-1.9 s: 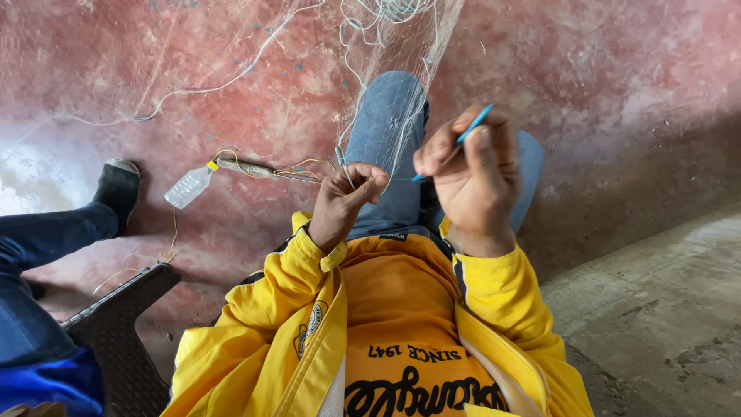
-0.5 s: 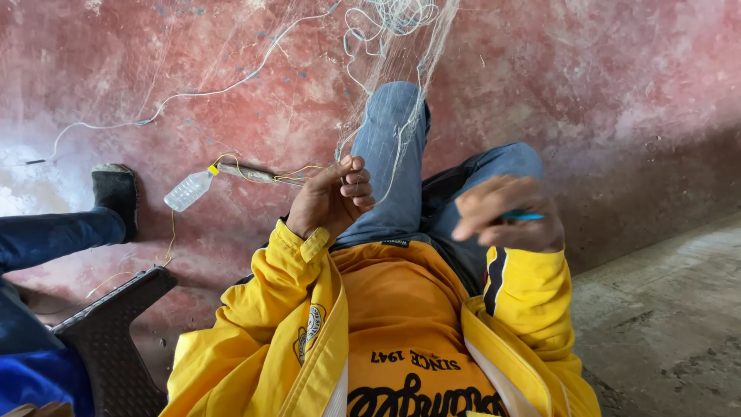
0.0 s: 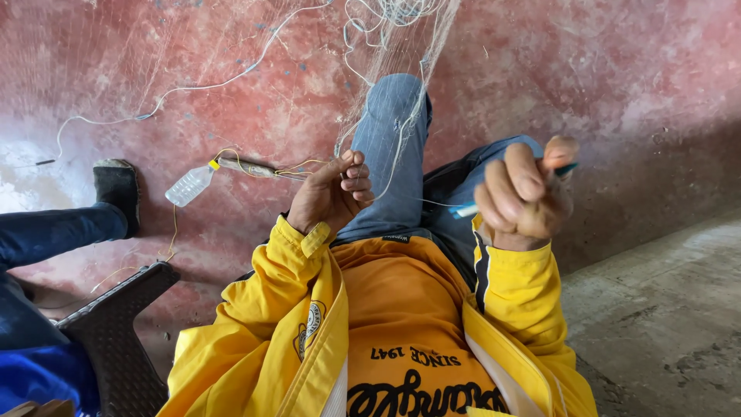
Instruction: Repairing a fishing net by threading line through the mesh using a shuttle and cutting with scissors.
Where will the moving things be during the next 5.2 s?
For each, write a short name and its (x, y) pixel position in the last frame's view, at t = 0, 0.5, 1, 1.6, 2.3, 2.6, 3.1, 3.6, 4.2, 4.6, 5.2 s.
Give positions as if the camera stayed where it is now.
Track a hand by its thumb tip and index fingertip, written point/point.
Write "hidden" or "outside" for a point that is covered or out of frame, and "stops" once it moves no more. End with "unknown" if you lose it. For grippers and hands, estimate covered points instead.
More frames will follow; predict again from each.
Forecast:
blue netting shuttle: (515, 191) (427, 209) (442, 208) (476, 226) (476, 230) (473, 230) (476, 249) (497, 250) (564, 254) (441, 184) (422, 209)
white fishing net with weighted cord: (384, 76) (388, 75) (392, 73) (390, 76) (395, 77) (399, 76) (403, 73) (401, 74) (398, 72) (393, 73) (390, 74)
left hand: (351, 154)/(359, 158) (352, 151)/(359, 155) (354, 147)/(360, 152) (369, 162)/(373, 160) (382, 180)/(364, 167) (390, 182)/(368, 169) (401, 177)/(383, 167) (390, 181)/(375, 172) (394, 175)/(372, 168) (364, 158)/(355, 165) (367, 157)/(359, 165)
right hand: (552, 182)/(559, 157) (395, 209)/(389, 202) (408, 212)/(407, 209) (437, 234)/(440, 225) (432, 229)/(443, 218) (423, 236)/(438, 219) (415, 262)/(428, 249) (437, 266)/(448, 241) (613, 306)/(558, 297) (408, 162)/(397, 153) (384, 191)/(369, 190)

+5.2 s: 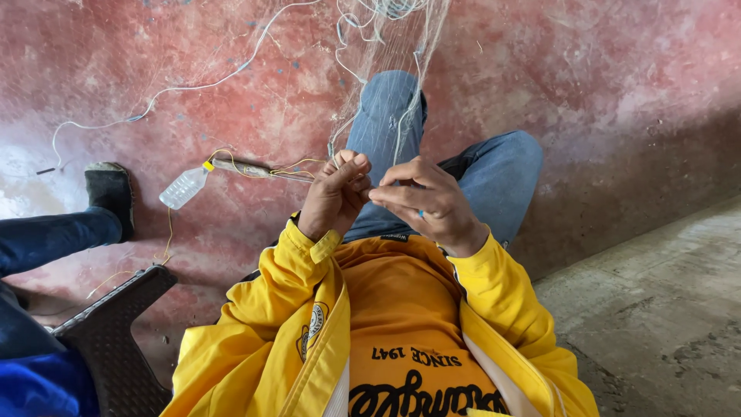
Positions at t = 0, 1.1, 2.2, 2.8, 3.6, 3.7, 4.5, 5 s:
blue netting shuttle: (420, 211) (446, 200) (444, 192) (444, 187) (424, 192) stops
left hand: (362, 159)/(355, 166) (341, 149)/(330, 159) (356, 162)/(346, 155) (372, 173)/(363, 165) (374, 181)/(361, 169) (375, 181)/(362, 168) (377, 181)/(367, 168) (381, 183)/(369, 170)
right hand: (381, 194)/(365, 193) (401, 193)/(418, 184) (406, 189)/(402, 185) (423, 189)/(418, 187) (393, 169)/(388, 173) (392, 172)/(386, 173) (393, 178)/(390, 181) (393, 177)/(390, 179)

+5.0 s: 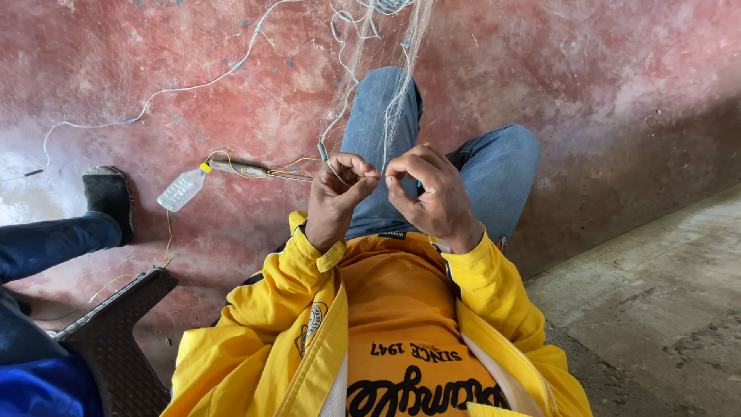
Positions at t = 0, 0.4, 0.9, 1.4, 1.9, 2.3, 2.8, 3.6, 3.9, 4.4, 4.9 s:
blue netting shuttle: (421, 189) (418, 180) (419, 266) (392, 327) (373, 302) hidden hidden (445, 177) (456, 173) (477, 192) (495, 239)
white fishing net with weighted cord: (380, 72) (375, 70) (373, 68) (374, 69) (376, 66) (389, 62) (404, 62) (429, 69) (439, 73) (441, 74) (422, 78)
left hand: (377, 180)/(364, 167) (371, 180)/(357, 173) (368, 178)/(354, 173) (364, 175)/(353, 173) (352, 166)/(357, 167) (305, 147)/(360, 170) (308, 144)/(376, 171) (334, 141)/(391, 178) (354, 144)/(413, 180) (363, 147)/(417, 178) (386, 166)/(394, 176)
right hand: (388, 173)/(385, 175) (383, 185)/(388, 168) (373, 268)/(367, 263) (346, 342)/(338, 336) (359, 340)/(316, 287) (417, 191)/(391, 143) (432, 167)/(405, 150) (452, 177)/(421, 151) (443, 170)/(442, 164) (510, 203)/(465, 209) (477, 241)/(466, 240)

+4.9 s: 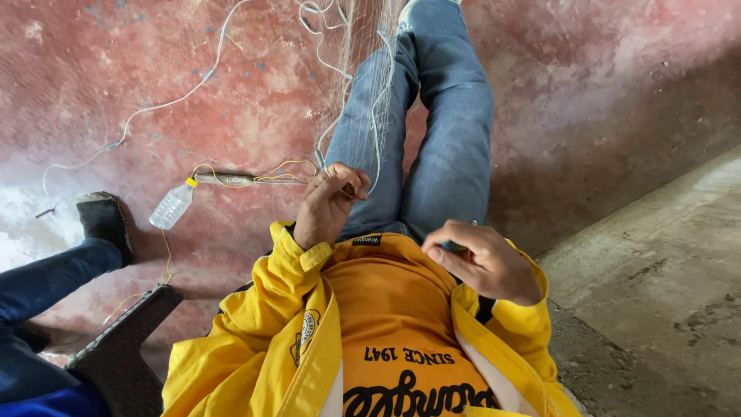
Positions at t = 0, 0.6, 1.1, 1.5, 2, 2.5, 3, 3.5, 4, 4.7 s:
blue netting shuttle: (452, 246) (442, 261) (378, 310) (387, 181) (373, 188) (377, 225) (441, 304) (515, 305) (466, 247) (441, 225)
white fishing net with weighted cord: (368, 76) (363, 76) (365, 76) (366, 76) (364, 74) (355, 75) (358, 77) (361, 76) (324, 76) (306, 72)
left hand: (343, 173)/(354, 182) (342, 177)/(341, 172) (357, 191)/(347, 180) (293, 169)/(351, 184) (300, 167)/(355, 188) (295, 166)/(345, 179) (344, 179)/(346, 181) (368, 189)/(351, 188) (273, 167)/(272, 179) (255, 175)/(264, 175)
right hand: (433, 250)/(422, 249) (419, 266)/(413, 252) (369, 324)/(344, 305) (382, 186)/(381, 172) (367, 192)/(365, 180) (384, 229)/(364, 225) (444, 338)/(414, 308) (505, 320)/(494, 309) (451, 251)/(445, 256) (428, 235)/(420, 229)

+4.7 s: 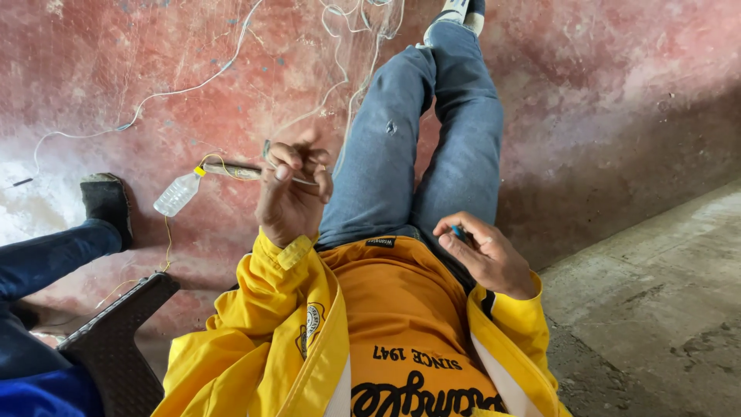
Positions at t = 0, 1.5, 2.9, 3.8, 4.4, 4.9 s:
blue netting shuttle: (459, 233) (467, 208) (394, 196) (448, 226) (397, 281) (402, 300)
white fishing net with weighted cord: (345, 72) (369, 77) (381, 78) (368, 77) stops
left hand: (284, 168)/(292, 168) (327, 183)/(335, 187) (369, 192)/(347, 197) (348, 180)/(342, 188) (361, 185)/(342, 191) (379, 176)/(347, 189)
right hand: (446, 242)/(437, 235) (484, 209)/(472, 227) (399, 201)/(398, 171) (425, 233)/(425, 218) (381, 284)/(366, 276) (375, 299)/(356, 293)

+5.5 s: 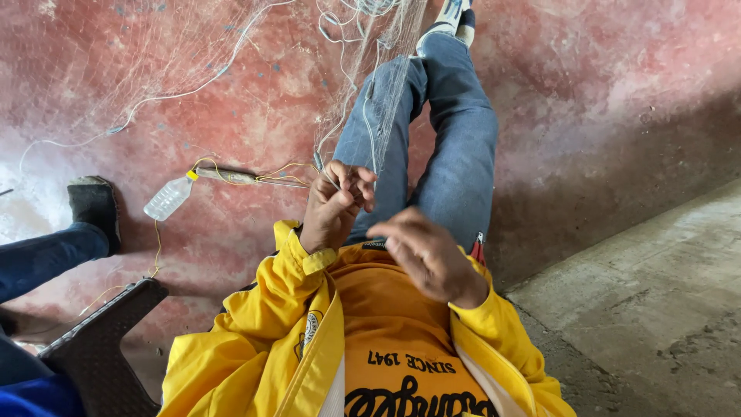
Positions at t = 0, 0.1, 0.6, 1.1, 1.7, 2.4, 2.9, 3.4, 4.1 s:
blue netting shuttle: hidden hidden hidden (385, 186) (377, 183) (421, 225) (465, 249) (449, 254) hidden
left hand: (350, 193)/(344, 188) (350, 189)/(344, 189) (334, 170)/(348, 198) (334, 167)/(350, 193) (333, 160)/(360, 188) (371, 183)/(357, 174) (368, 179)/(353, 153) (375, 172)/(362, 167) (331, 149)/(346, 174)
right hand: (392, 242)/(368, 231) (404, 213)/(389, 201) (394, 188)/(389, 184) (397, 188)/(388, 182) (380, 186)/(371, 173) (401, 232)/(392, 222) (447, 269)/(433, 249) (425, 266)/(417, 263) (389, 170)/(383, 161)

